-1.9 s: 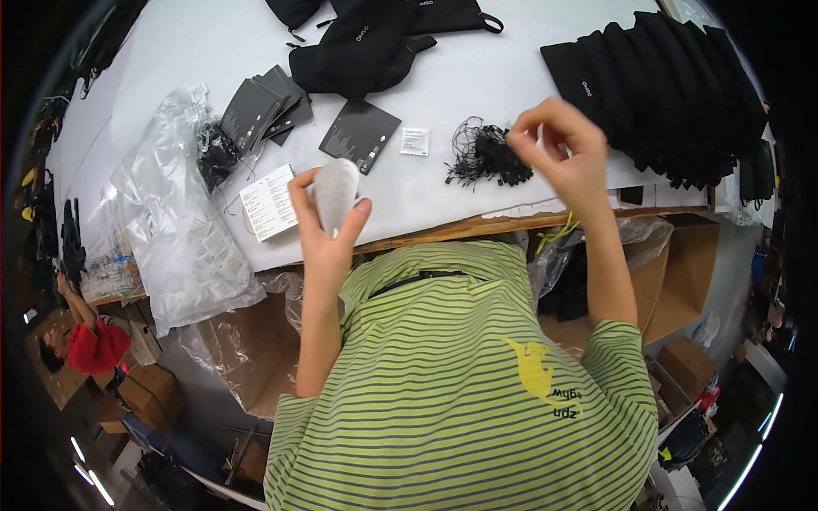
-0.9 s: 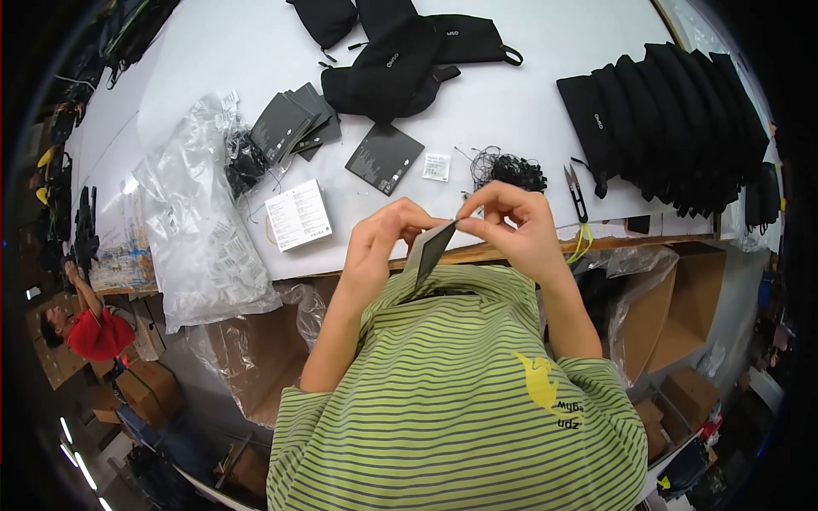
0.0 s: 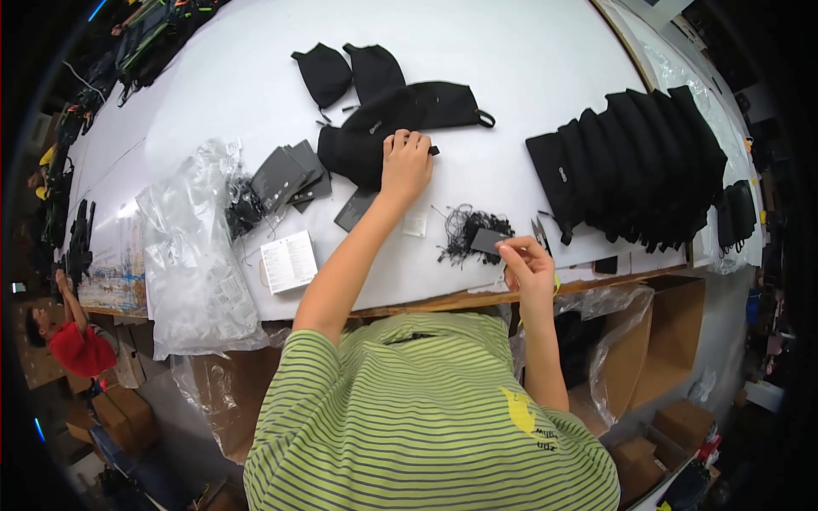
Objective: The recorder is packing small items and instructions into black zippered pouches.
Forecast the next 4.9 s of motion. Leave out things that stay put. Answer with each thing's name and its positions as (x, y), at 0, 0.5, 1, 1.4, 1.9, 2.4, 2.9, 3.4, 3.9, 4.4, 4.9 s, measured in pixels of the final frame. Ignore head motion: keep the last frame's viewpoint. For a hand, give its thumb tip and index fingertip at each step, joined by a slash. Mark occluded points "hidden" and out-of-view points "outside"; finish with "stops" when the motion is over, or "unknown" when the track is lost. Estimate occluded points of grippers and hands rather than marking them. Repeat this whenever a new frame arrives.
black zippered pouch: (358, 158) (382, 213) (377, 224) (383, 227) (377, 229) (377, 229) (377, 229) (381, 226) (383, 231) (382, 254) (434, 284)
black and white hang tag: (488, 241) (419, 247) (416, 269) (430, 252) (424, 242) (425, 246) (422, 246) (427, 238) (450, 292) (468, 307) (470, 326)
black tag string: (501, 245) (409, 256) (404, 271) (414, 274) (420, 274) (421, 273) (419, 270) (421, 275) hidden hidden hidden
left hand: (426, 157)/(425, 147) (395, 267)/(388, 264) (386, 279)/(383, 274) (385, 278)/(389, 279) (415, 277)/(413, 276) (415, 277)/(411, 275) (410, 273)/(407, 271) (420, 278)/(411, 262) (438, 315)/(435, 312) (460, 334)/(455, 326) (403, 270)/(431, 254)
right hand: (500, 245)/(499, 247) (421, 259)/(422, 255) (415, 281)/(415, 274) (443, 265)/(446, 258) (424, 275)/(424, 264) (427, 267)/(425, 259) (425, 265)/(429, 251) (425, 273)/(432, 257) (439, 231)/(441, 228) (417, 257)/(418, 260) (439, 267)/(443, 264)

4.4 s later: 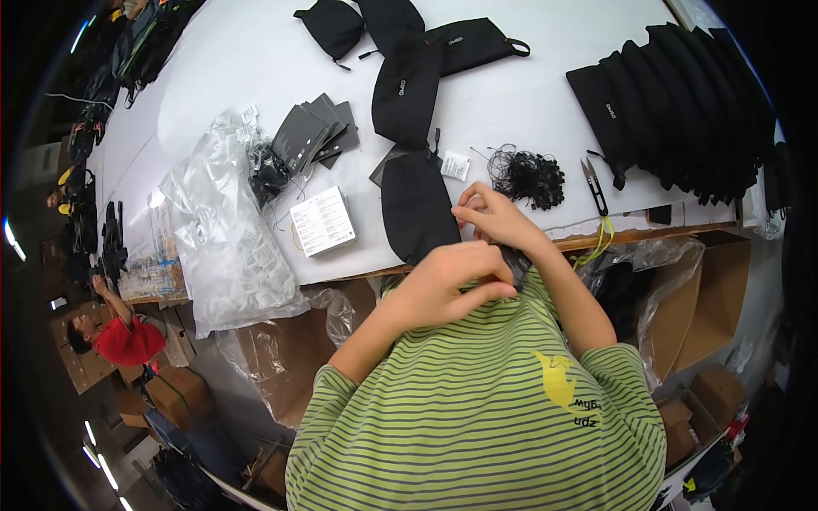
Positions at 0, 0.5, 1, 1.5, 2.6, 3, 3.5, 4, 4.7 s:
black zippered pouch: (418, 207) (476, 238) (474, 212) (476, 234) (425, 244) (480, 298) (493, 285) (478, 279) (495, 226)
black and white hang tag: (514, 264) (517, 285) (506, 274) (510, 285) (579, 207) (574, 173) (502, 216) hidden hidden
black tag string: hidden hidden hidden hidden (521, 202) (567, 230) hidden hidden hidden
small white desiccant packet: (455, 166) (455, 166) (455, 166) (455, 166) (455, 166) (455, 166) (455, 166) (455, 166) (482, 201)
left hand: (506, 294)/(500, 285) (441, 223)/(471, 205) (437, 239)/(450, 233) (461, 258)/(467, 242) (414, 257)/(395, 248) (463, 335)/(453, 314) (473, 307)/(466, 286) (481, 220)/(478, 209) (476, 216)/(468, 185)
right hand: (458, 207)/(459, 210) (481, 219)/(486, 215) (508, 208)/(511, 203) (498, 227)/(501, 225) (568, 218)/(567, 203) (579, 165)/(565, 178) (507, 225)/(515, 229) (507, 309)/(520, 285) (525, 259)/(548, 249)

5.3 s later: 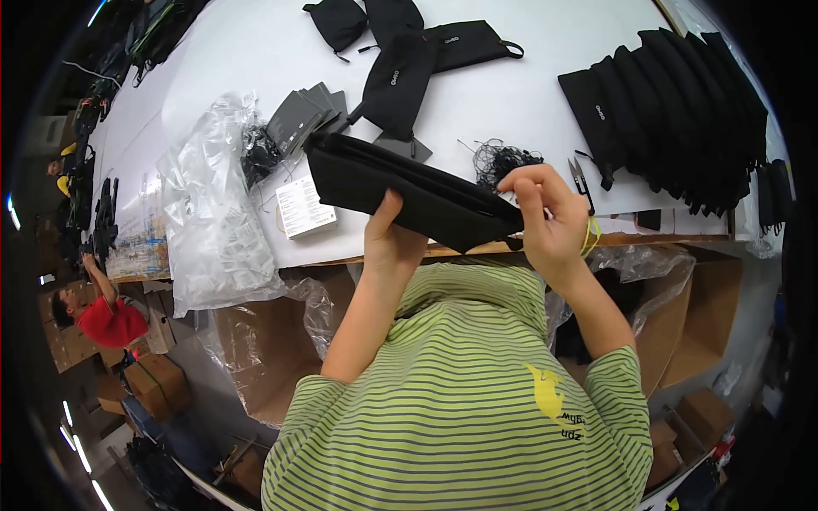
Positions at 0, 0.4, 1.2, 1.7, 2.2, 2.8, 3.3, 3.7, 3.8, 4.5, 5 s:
black zippered pouch: (412, 192) (421, 197) (452, 231) (394, 198) (396, 202) (447, 224) (540, 142) hidden hidden hidden hidden
black and white hang tag: hidden hidden hidden hidden hidden hidden hidden hidden (305, 199) (295, 197) (389, 197)
left hand: (378, 194)/(405, 169) (399, 186)/(405, 167) (464, 221)/(457, 198) (372, 171)/(393, 162) (375, 175)/(392, 164) (400, 227)/(370, 181) (324, 197)/(327, 181) (285, 208)/(249, 204) (295, 211)/(261, 205) (294, 204)/(282, 206) (414, 205)/(381, 171)
right hand: (503, 189)/(503, 193) (480, 211)/(471, 192) (490, 167)/(492, 156) (473, 264)/(470, 258) (473, 267)/(475, 252) (492, 235)/(487, 188) (613, 146)/(612, 126) unknown

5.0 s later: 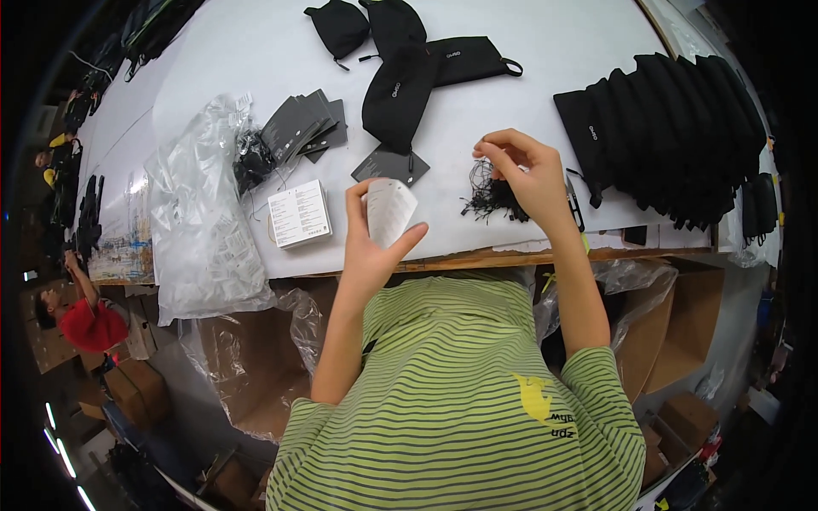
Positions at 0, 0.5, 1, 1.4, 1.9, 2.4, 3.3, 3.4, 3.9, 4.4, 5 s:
black zippered pouch: (397, 98) (397, 98) (397, 98) (397, 98) (397, 98) (397, 98) (423, 181) (423, 193) (417, 192) (409, 200) (406, 199)
black and white hang tag: (390, 211) (423, 221) (424, 223) (431, 230) (432, 272) (442, 291) (479, 264) (510, 302) hidden hidden (446, 261)
black tag string: (478, 153) (452, 207) (460, 210) (457, 222) (448, 249) (443, 257) (481, 268) (483, 269) (482, 242) (469, 245) (447, 249)
left hand: (417, 220)/(385, 185) (436, 218)/(430, 204) (432, 225)/(439, 211) (434, 233)/(442, 219) (436, 242)/(441, 245) (437, 247)/(437, 249) (384, 146)/(390, 131) (398, 163)/(401, 143) (456, 252)/(466, 235) (426, 269)/(425, 259) (398, 262)/(406, 261)
right hand: (484, 154)/(483, 152) (460, 214)/(460, 212) (458, 220)/(459, 209) (462, 232)/(464, 219) (457, 252)/(459, 244) (448, 256)/(450, 253) (486, 265)/(481, 267) (491, 265)/(487, 267) (490, 247)/(491, 244) (442, 271)/(441, 264) (484, 237)/(482, 229)

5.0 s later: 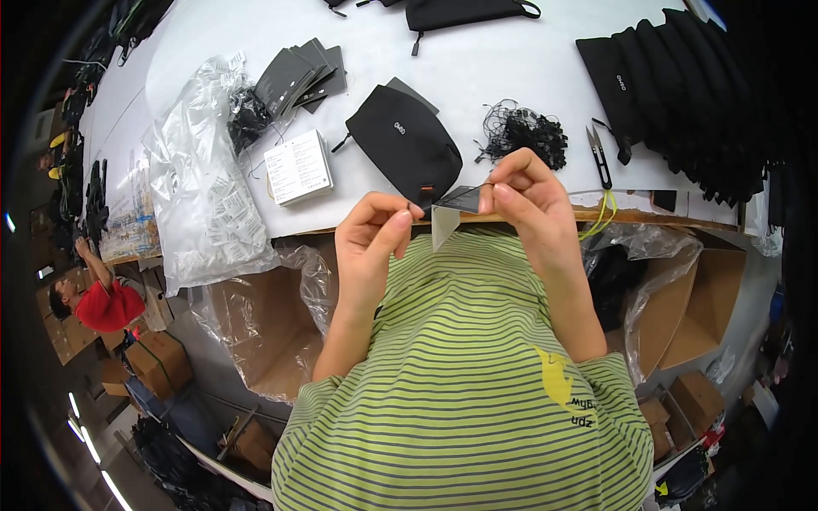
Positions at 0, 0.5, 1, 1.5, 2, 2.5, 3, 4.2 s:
black zippered pouch: (404, 142) (404, 142) (404, 142) (405, 154) (412, 172) (421, 181) (429, 205) (449, 180)
black and white hang tag: (454, 215) (453, 203) (460, 200) (460, 256) (483, 236) (493, 260) (511, 282) (628, 158)
black tag string: (454, 201) (461, 207) (457, 225) (452, 239) (484, 285) hidden hidden (568, 154)
left hand: (398, 216)/(407, 215) (435, 222)/(438, 225) (444, 226)/(444, 235) (451, 240)/(448, 228) (474, 285)/(470, 280) (387, 210)/(387, 196) (393, 223)/(399, 203) (420, 196)/(416, 185)
right hand: (496, 187)/(494, 178) (481, 201)/(482, 194) (465, 226)/(476, 212) (457, 239)/(469, 220) (451, 175)/(462, 150) (466, 184)/(450, 159) (483, 183)/(452, 181) (645, 197)/(618, 159)

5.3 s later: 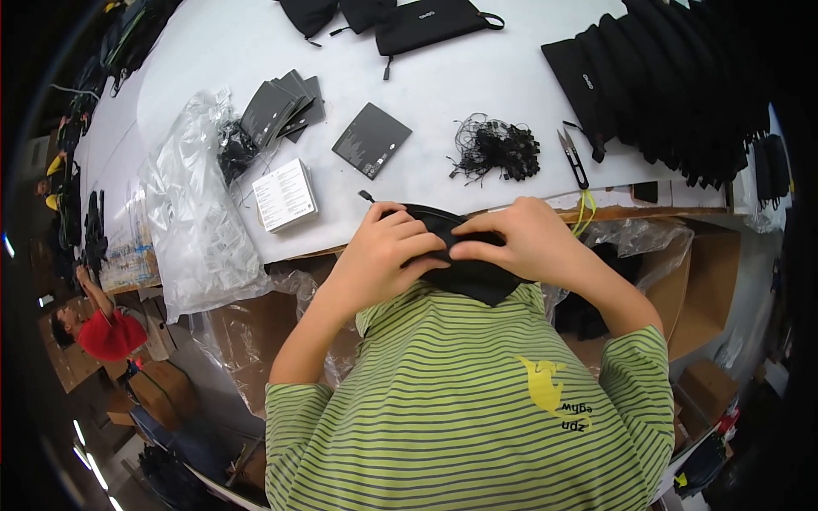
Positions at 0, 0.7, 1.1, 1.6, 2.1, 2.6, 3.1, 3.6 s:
black zippered pouch: (454, 253) (462, 240) (464, 240) (456, 242) (437, 249) (437, 243) (429, 225) (415, 194)
handful of white desiccant packets: hidden hidden (191, 185) (143, 224) (341, 133) (348, 127) stops
left hand: (434, 264)/(431, 247) (181, 220)/(175, 214) (209, 190)/(197, 181) (152, 203)/(149, 213) (376, 130)/(365, 119) (355, 122)/(363, 115) (437, 210)/(435, 198) (358, 188)/(329, 151)
right hand: (462, 259)/(472, 241) (501, 256)/(511, 241) (493, 253)/(503, 237) (489, 259)/(498, 240) (475, 272)/(484, 255) (475, 267)/(486, 251) (462, 248)/(471, 232) (469, 228)/(470, 206)

